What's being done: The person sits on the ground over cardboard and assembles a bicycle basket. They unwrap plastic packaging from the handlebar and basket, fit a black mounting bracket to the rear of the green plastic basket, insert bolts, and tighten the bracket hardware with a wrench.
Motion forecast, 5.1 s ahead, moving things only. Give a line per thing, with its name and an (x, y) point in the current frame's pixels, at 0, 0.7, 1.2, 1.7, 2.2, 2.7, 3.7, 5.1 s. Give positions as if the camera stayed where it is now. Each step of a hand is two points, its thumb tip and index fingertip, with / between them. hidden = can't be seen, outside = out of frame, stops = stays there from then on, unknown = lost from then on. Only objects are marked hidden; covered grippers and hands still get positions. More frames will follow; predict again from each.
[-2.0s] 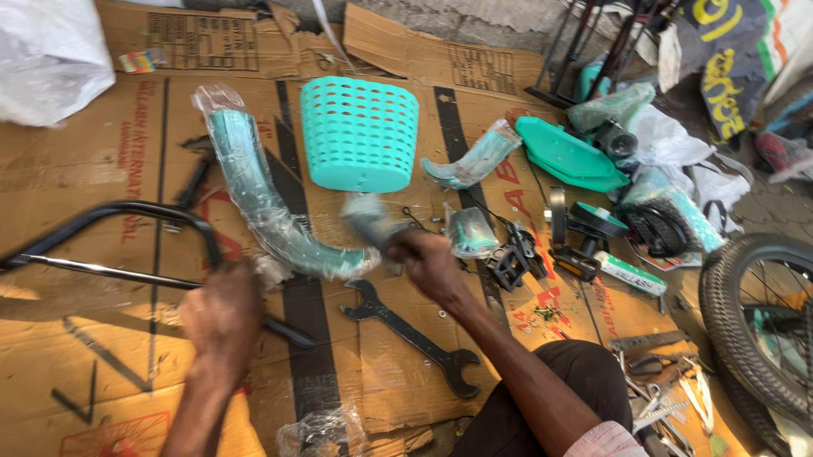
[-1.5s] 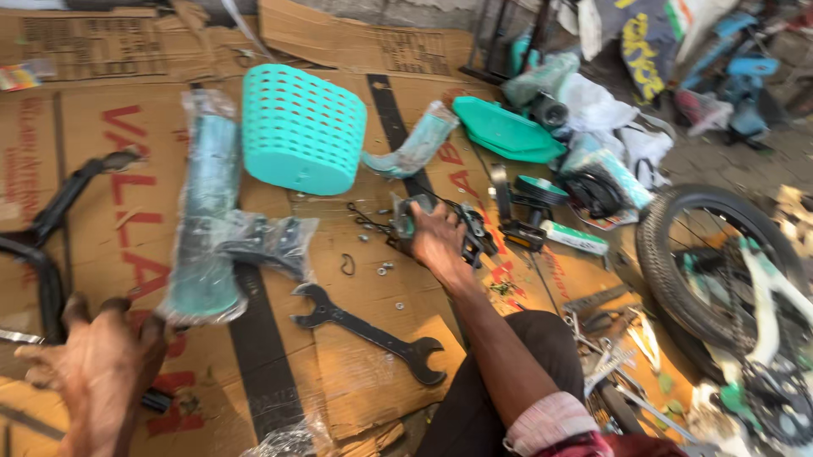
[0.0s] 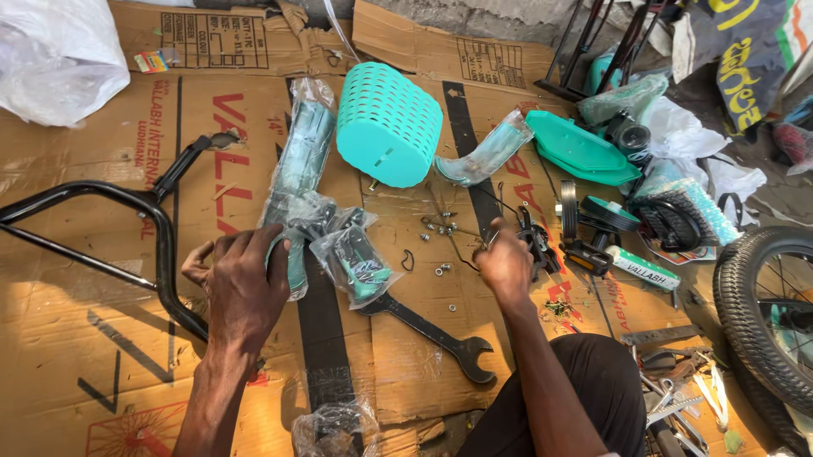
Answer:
small silver bolt: hidden (426, 220) (374, 259) (357, 264) (358, 271) (354, 256) (363, 268) (352, 266)
left hand: (287, 243)/(279, 227) (338, 259)/(332, 243) (365, 268)/(364, 253) (346, 259)/(349, 275) (348, 267)/(343, 267) (340, 263)/(352, 262) (364, 267)/(368, 266) (344, 266)/(344, 262)
right hand: (483, 254)/(496, 221) (424, 236)/(425, 232) (388, 261)/(381, 264) (368, 275)/(364, 264) (361, 286)/(348, 269) (452, 209)/(451, 208) (435, 217)/(440, 216) (359, 279)/(357, 275)

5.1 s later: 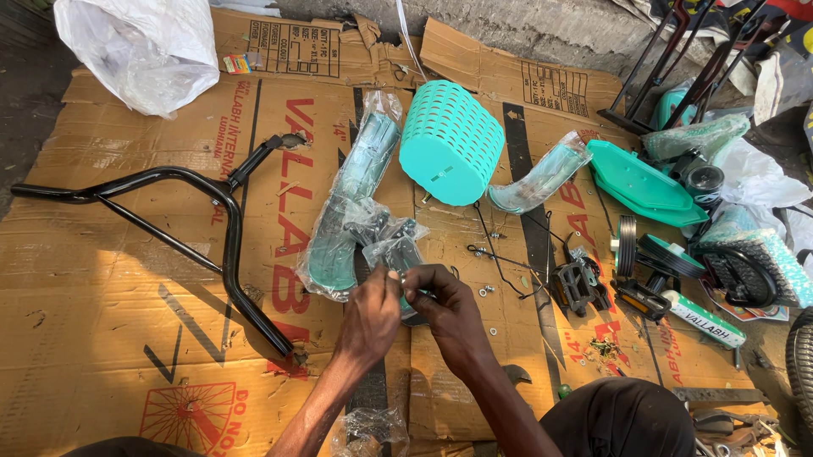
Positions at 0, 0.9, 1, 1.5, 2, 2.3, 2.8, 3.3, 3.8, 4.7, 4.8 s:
green plastic basket: (451, 142) (451, 142) (451, 142) (445, 150) (410, 294) (373, 338) (358, 347) (357, 349) (359, 350) (351, 347) (351, 348)
small silver bolt: (400, 277) (402, 278) (407, 280) (395, 260) (336, 199) (371, 269) hidden hidden hidden (362, 294) (362, 295)
left hand: (392, 275)/(391, 271) (408, 274)/(408, 297) (409, 276)/(410, 295) (390, 263)/(397, 257) (326, 210)/(336, 192) (368, 265)/(373, 274) (369, 287)/(372, 296) (364, 281)/(362, 297) (362, 262)/(367, 294) (367, 275)/(360, 294) (369, 276)/(361, 289)
right hand: (407, 290)/(405, 286) (463, 231)/(442, 253) (496, 173)/(486, 189) (481, 133)/(481, 127) (467, 217)/(448, 207) (387, 269)/(376, 268) (386, 270)/(385, 268) (383, 270)/(382, 267) (407, 256)/(397, 242) (396, 312)/(411, 262) (396, 314)/(409, 263)

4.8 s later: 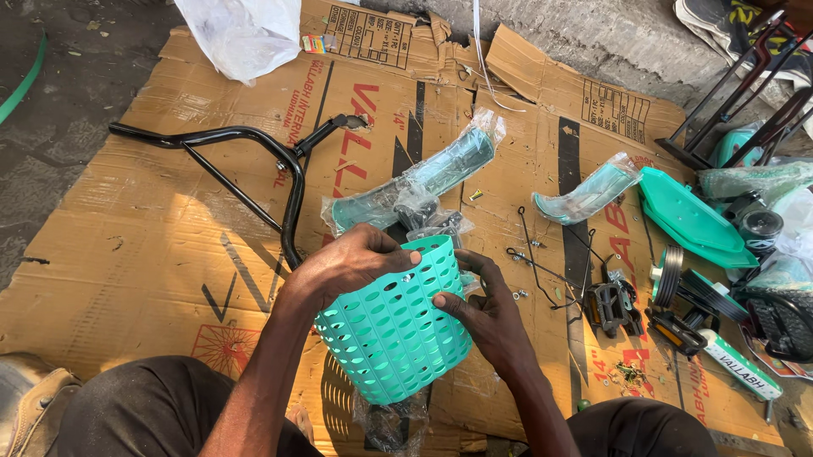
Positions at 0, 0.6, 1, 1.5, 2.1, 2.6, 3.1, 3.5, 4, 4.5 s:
green plastic basket: (391, 324) (394, 326) (388, 318) (389, 314) (384, 319) (384, 321) (382, 320) (381, 321) (391, 315) (397, 245)
black mounting bracket: (493, 292) (493, 292) (493, 292) (503, 288) (397, 287) (399, 286) (395, 287) (399, 293) (411, 285) (443, 269)
small silver bolt: (406, 277) (402, 279) (392, 267) (394, 266) (407, 270) (412, 271) (407, 271) (409, 269) (412, 265) hidden
left hand: (418, 260)/(405, 272) (415, 262)/(397, 280) (403, 245)/(385, 267) (405, 247)/(390, 267) (410, 247)/(394, 269) (412, 248)/(385, 272) (416, 247)/(392, 279) (409, 270)/(408, 275) (398, 279)/(411, 270) (418, 251)/(421, 242)
right hand: (437, 300)/(454, 255) (472, 281)/(469, 271) (498, 286)/(512, 280) (510, 286)/(511, 266) (430, 306)/(425, 291) (428, 312)/(419, 294) (429, 325)/(416, 292) (418, 322)/(417, 289) (476, 293)/(483, 271) (531, 275)/(528, 264)

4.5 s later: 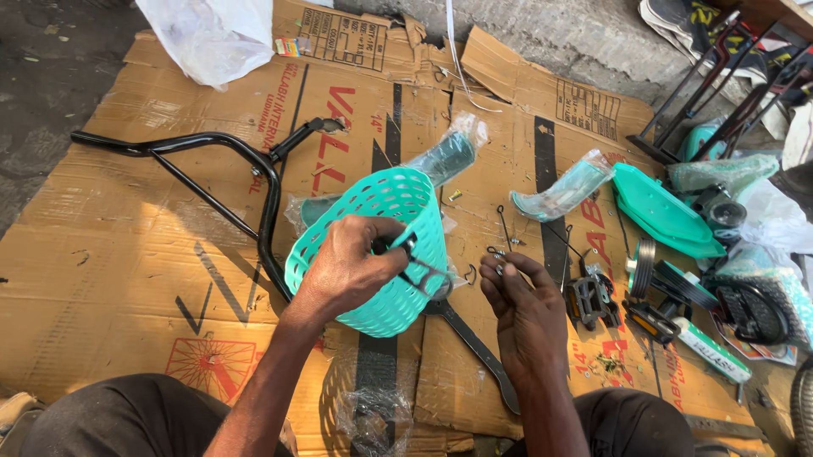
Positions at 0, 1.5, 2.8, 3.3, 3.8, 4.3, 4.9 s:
small silver nut: (499, 268) (433, 249) (433, 251) (436, 252) hidden hidden hidden
left hand: (396, 254)/(399, 244) (425, 259)/(414, 223) (421, 259)/(413, 224) (433, 256)/(416, 226) (435, 261)/(422, 230) (429, 261)/(419, 229) (419, 253)/(405, 215)
right hand: (510, 273)/(507, 261) (436, 257)/(435, 245) (455, 262)/(444, 252) (445, 252)/(445, 254) (444, 257)/(449, 260) (441, 257)/(445, 252) (434, 251)/(435, 252)

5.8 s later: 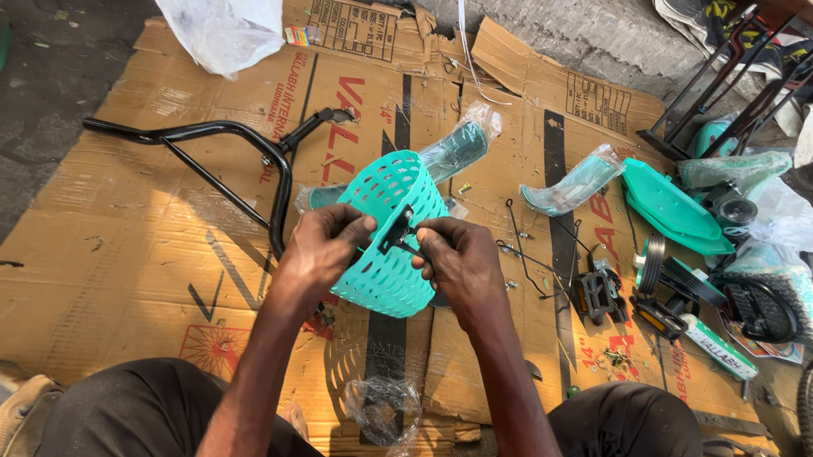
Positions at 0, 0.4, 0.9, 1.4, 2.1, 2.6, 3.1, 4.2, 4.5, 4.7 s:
black mounting bracket: (399, 234) (395, 231) (390, 231) (390, 225) (391, 231) (384, 225) (389, 234) (410, 234) stops
left hand: (376, 221)/(371, 235) (376, 212)/(367, 232) (374, 203)/(353, 217) (364, 219)/(372, 219) (378, 227)/(383, 224) (356, 225)/(363, 229) (365, 225)/(373, 227) (391, 220)/(405, 208) stops
right hand: (420, 231)/(413, 233) (416, 232)/(409, 228) (410, 235)/(403, 227) (411, 223)/(404, 220) (412, 230)/(402, 226) (406, 220)/(395, 220) (410, 231)/(400, 225) (418, 223)/(424, 213) (425, 212)/(435, 219) (418, 214)/(429, 216)

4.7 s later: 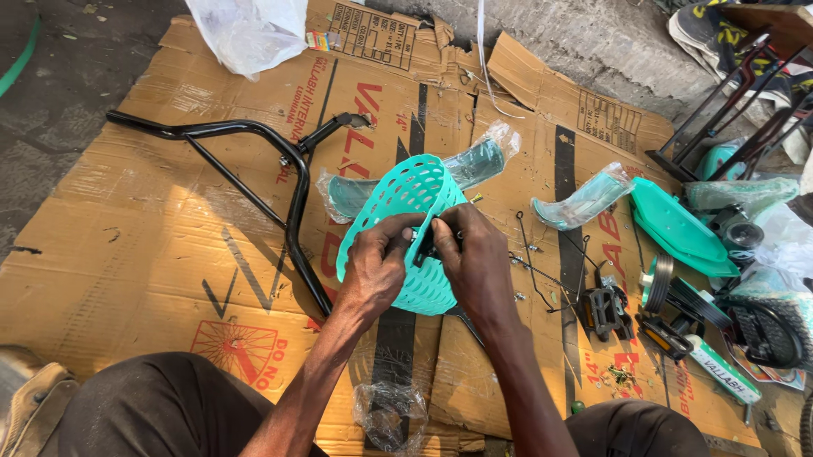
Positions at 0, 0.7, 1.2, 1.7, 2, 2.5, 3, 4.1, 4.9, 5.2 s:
green plastic basket: (404, 228) (403, 238) (406, 236) (406, 231) (409, 230) (404, 234) (405, 231) (408, 231) (409, 230) (380, 243)
black mounting bracket: (427, 245) (436, 256) (448, 261) (454, 265) (456, 270) (458, 277) (430, 247) (429, 245) (423, 250) (413, 258)
left hand: (409, 228)/(425, 217) (444, 253)/(440, 224) (452, 263)/(450, 242) (449, 272)/(447, 255) (449, 274)/(448, 255) (442, 264)/(432, 259) (404, 281)/(411, 245) (409, 250)/(419, 243) (418, 231)/(414, 235) (417, 239)/(406, 247)
right hand: (435, 222)/(445, 225) (460, 250)/(453, 266) (470, 267)/(468, 277) (461, 267)/(464, 266) (459, 265)/(466, 263) (462, 263)/(475, 251) (448, 252)/(433, 258) (445, 249)/(430, 256) (438, 256)/(425, 262) (443, 248)/(429, 252)

